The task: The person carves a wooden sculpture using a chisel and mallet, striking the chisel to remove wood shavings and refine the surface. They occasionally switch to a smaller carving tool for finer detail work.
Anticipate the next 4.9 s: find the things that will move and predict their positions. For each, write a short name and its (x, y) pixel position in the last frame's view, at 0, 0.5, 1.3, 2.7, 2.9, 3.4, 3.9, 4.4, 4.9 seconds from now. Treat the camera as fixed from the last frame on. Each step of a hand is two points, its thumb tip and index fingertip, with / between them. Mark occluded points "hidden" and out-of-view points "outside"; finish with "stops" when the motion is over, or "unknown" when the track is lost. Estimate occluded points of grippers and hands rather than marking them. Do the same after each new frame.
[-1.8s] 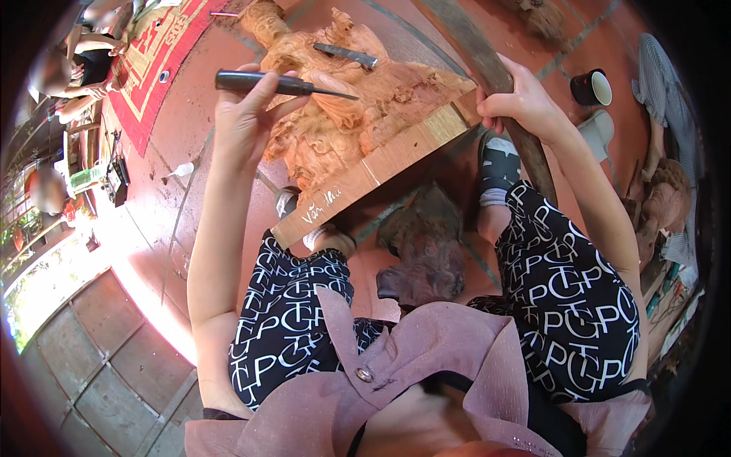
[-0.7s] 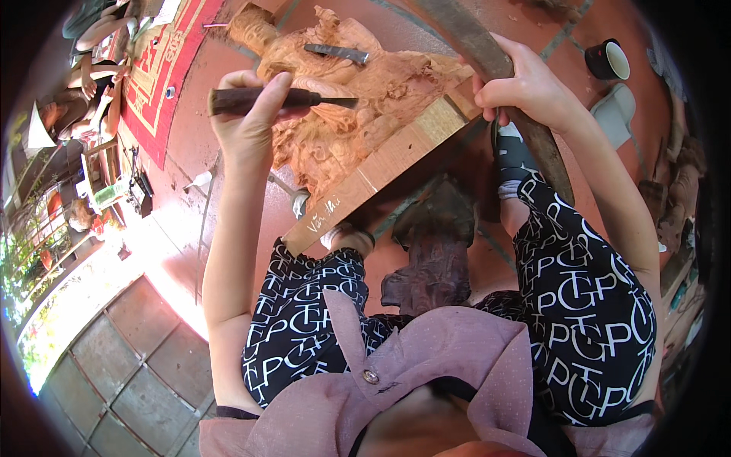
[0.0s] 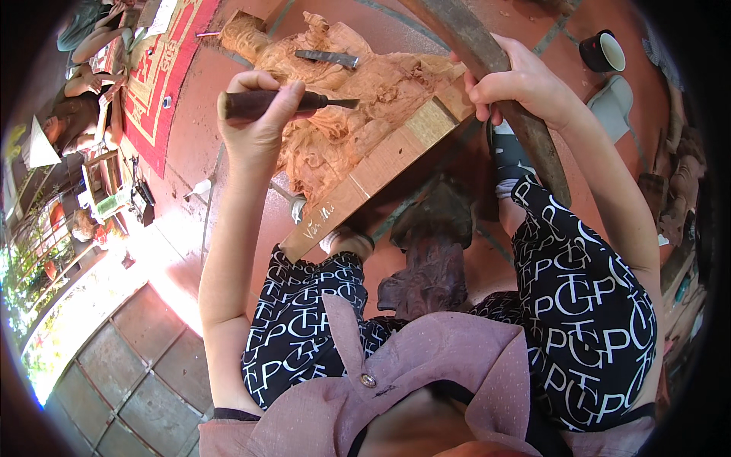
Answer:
chisel with dark wooden handle: (288, 103) (291, 115) (288, 123) (289, 115) (288, 111) (310, 128) (284, 126) (298, 109) (297, 111)
long flat wooden mallet: (493, 71) (497, 70) (475, 64) (373, 29) (372, 19) (422, 53) (442, 48) (442, 14) (422, 14)
left hand: (297, 87)/(277, 84) (304, 103)/(292, 100) (297, 128)/(274, 116) (310, 116)/(288, 104) (310, 111)/(289, 98) (346, 112)/(335, 94) (337, 106)/(331, 88) (330, 103)/(313, 94) (329, 107)/(311, 94)
right hand: (475, 92)/(453, 59) (475, 91)/(453, 61) (474, 115)/(414, 14) (441, 78)/(332, 9) (449, 70)/outside (458, 60)/outside (497, 68)/outside (524, 79)/outside (503, 74)/outside

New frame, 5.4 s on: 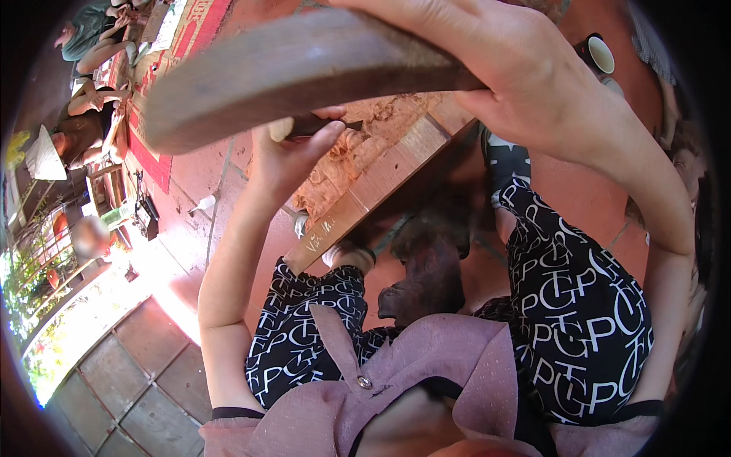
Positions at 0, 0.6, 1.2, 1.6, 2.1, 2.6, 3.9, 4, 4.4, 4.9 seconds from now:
chisel with dark wooden handle: (308, 126) (266, 135) (340, 141) (381, 133) (378, 144) (353, 138) (297, 137) (300, 138) (297, 140) (280, 123)
long flat wooden mallet: (411, 55) (410, 77) (450, 65) (468, 72) (467, 73) (467, 65) (476, 74) (477, 74) (480, 79) (483, 81)
left hand: (337, 128)/(330, 111) (314, 120)/(298, 97) (364, 142)/(350, 126) (384, 138)/(370, 124) (383, 146)/(374, 134) (371, 140)/(361, 128) (332, 133)/(322, 120) (336, 133)/(326, 123) (327, 132)/(319, 125) (293, 120)/(287, 101)
right hand: (454, 73)/outside (462, 102)/(372, 5) (451, 102)/(421, 22) (459, 101)/(434, 47) (460, 100)/(435, 55) (462, 94)/(444, 55) (461, 92)/(444, 60) (461, 93)/(444, 58) (458, 91)/(448, 65) (458, 93)/(440, 55)

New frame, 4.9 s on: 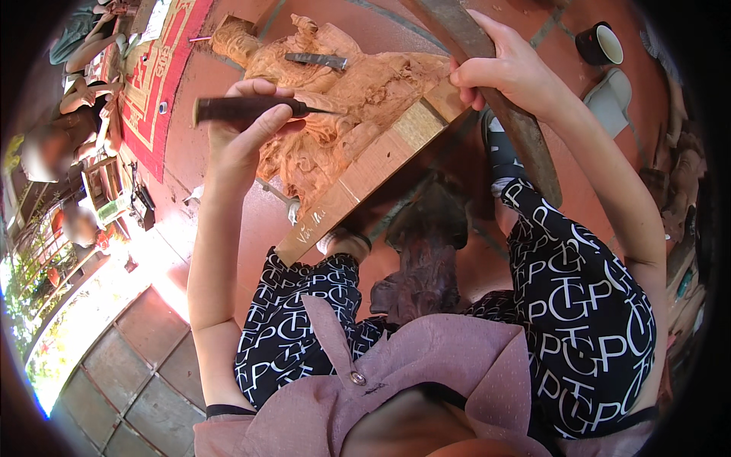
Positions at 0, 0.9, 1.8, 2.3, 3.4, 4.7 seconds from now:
chisel with dark wooden handle: (265, 110) (283, 102) (263, 123) (310, 112) (310, 107) (259, 125)
long flat wooden mallet: (485, 63) (486, 62) (484, 60) (487, 59) (491, 39) (487, 63)
left hand: (278, 106)/(272, 86) (308, 100)/(287, 75) (294, 122)/(275, 105) (346, 120)/(328, 107) (351, 115)/(327, 105) (281, 115)/(278, 105)
right hand: (458, 75)/(438, 34) (458, 73)/(438, 40) (459, 78)/(446, 47) (461, 79)/(443, 45) (451, 70)/outside (469, 85)/(452, 50)

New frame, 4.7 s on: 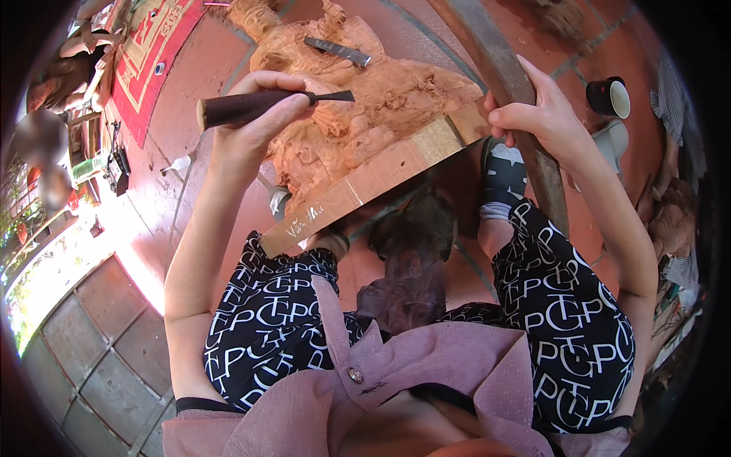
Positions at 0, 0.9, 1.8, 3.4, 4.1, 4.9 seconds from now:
chisel with dark wooden handle: (272, 105) (372, 191) (405, 197) (247, 57) (271, 38) (226, 62)
long flat wooden mallet: (514, 97) (508, 83) (491, 75) (473, 68) outside (408, 33)
left hand: (297, 100)/(295, 88) (405, 179)/(414, 168) (418, 204)/(419, 182) (272, 70)/(260, 61) (287, 53)/(280, 39) (254, 63)/(245, 56)
right hand: (495, 114)/(482, 76) (497, 118)/(485, 75) (473, 73)/(470, 64) (478, 91)/(461, 66) (392, 7)/outside (414, 65)/(379, 13)

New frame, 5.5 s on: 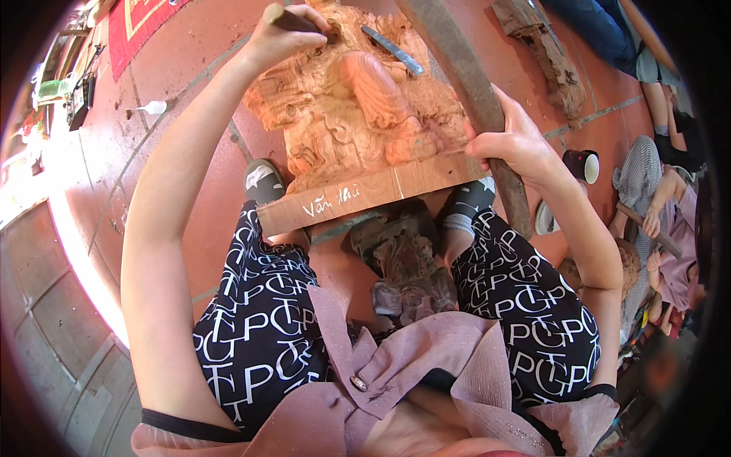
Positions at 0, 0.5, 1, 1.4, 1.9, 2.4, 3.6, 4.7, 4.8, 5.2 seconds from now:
chisel with dark wooden handle: (297, 23) (282, 27) (283, 27) (264, 19) (290, 19) hidden (300, 39) (298, 47) (290, 46) (257, 41)
long flat wooden mallet: (484, 109) (477, 118) (476, 120) (476, 119) (460, 50) (412, 29) (405, 17) (400, 24) (408, 28) (454, 42)
left hand: (322, 36)/(321, 32) (308, 38)/(311, 28) (302, 33)/(303, 29) (289, 22)/(288, 16) (317, 32)/(315, 26) (318, 49)/(311, 34) (323, 45)/(323, 32) (321, 50)/(317, 36) (318, 50)/(315, 35) (286, 44)/(284, 39)
right hand: (471, 147)/(459, 96) (470, 159)/(457, 108) (469, 160)/(456, 110) (471, 162)/(459, 112) (463, 79)/(444, 10) (446, 50)/(409, 4) (424, 40)/outside (429, 44)/outside (431, 45)/outside (448, 58)/outside

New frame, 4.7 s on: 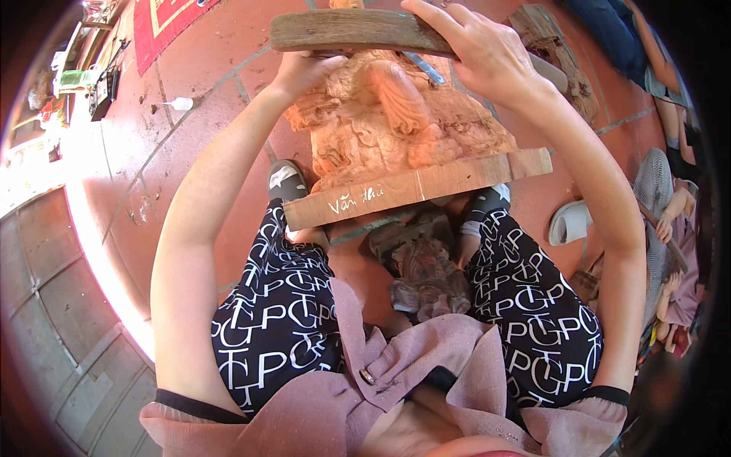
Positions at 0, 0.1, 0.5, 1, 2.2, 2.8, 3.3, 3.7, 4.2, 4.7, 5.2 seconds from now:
chisel with dark wooden handle: (327, 54) (319, 52) (288, 45) (304, 50) (308, 21) (299, 15) (331, 28) (341, 26) (327, 19) (349, 30) (302, 27)
long flat wooden mallet: (425, 37) (432, 40) (473, 55) (463, 69) (466, 88) (470, 91) (467, 42) (452, 36) (465, 45) (467, 60) (490, 113)
left hand: (348, 58)/(344, 44) (345, 58)/(342, 43) (316, 50)/(314, 45) (331, 50)/(329, 47) (329, 28)/(325, 18) (315, 19)/(308, 7) (347, 44)/(339, 25) (352, 36)/(351, 25) (340, 31)/(333, 13) (352, 42)/(353, 26) (317, 35)/(310, 19)
right hand: (451, 56)/(412, 3) (453, 57)/(416, 7) (467, 70)/(449, 15) (467, 93)/(448, 34) (474, 117)/(459, 61) (477, 124)/(464, 61) (461, 56)/outside (473, 63)/(459, 8) (457, 69)/(465, 6) (484, 90)/(470, 33) (479, 142)/(468, 105)

